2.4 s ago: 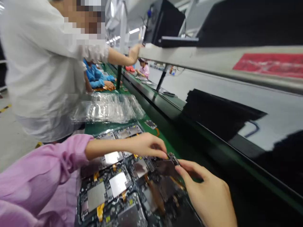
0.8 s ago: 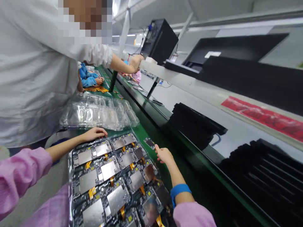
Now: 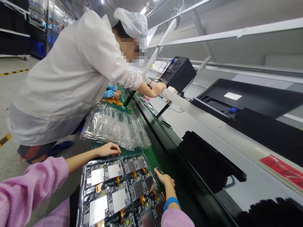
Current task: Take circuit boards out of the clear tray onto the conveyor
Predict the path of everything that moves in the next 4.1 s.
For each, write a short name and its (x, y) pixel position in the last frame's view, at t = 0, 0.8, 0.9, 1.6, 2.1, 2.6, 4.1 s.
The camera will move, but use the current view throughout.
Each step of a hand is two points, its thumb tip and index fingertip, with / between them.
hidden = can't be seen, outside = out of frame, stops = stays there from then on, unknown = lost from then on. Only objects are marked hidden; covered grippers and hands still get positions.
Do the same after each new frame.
circuit board with orange ribbon: (159, 172) outside outside outside outside stops
right hand: (155, 169)/(162, 176) outside outside outside outside outside outside

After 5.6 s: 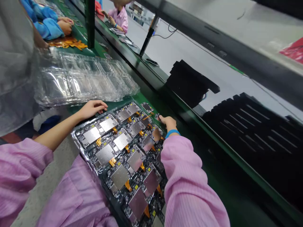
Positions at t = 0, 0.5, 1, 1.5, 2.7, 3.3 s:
circuit board with orange ribbon: (158, 118) (164, 116) (190, 177) (179, 179) stops
right hand: (158, 115)/(165, 122) (165, 117)/(170, 114) (193, 167)/(189, 164) (180, 171)/(180, 167) (175, 159)/(177, 164) (179, 168)/(181, 170)

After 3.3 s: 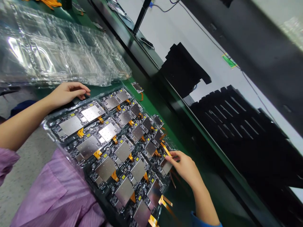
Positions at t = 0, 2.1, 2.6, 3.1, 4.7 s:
circuit board with orange ribbon: (158, 121) (207, 140) (187, 163) hidden hidden
clear plastic tray: (59, 54) hidden hidden (66, 51) (141, 127)
right hand: (167, 155)/(168, 156) (203, 137)/(202, 135) (180, 146)/(176, 144) (165, 136)/(160, 134) (176, 114)/(169, 114)

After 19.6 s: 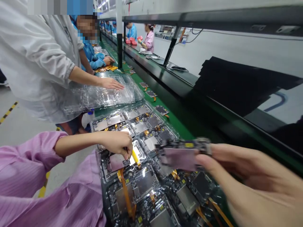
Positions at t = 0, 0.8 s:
circuit board with orange ribbon: (182, 157) (141, 160)
left hand: (129, 158)/(127, 159) (122, 140)/(128, 140)
right hand: (201, 152)/(211, 146) (147, 148)/(149, 143)

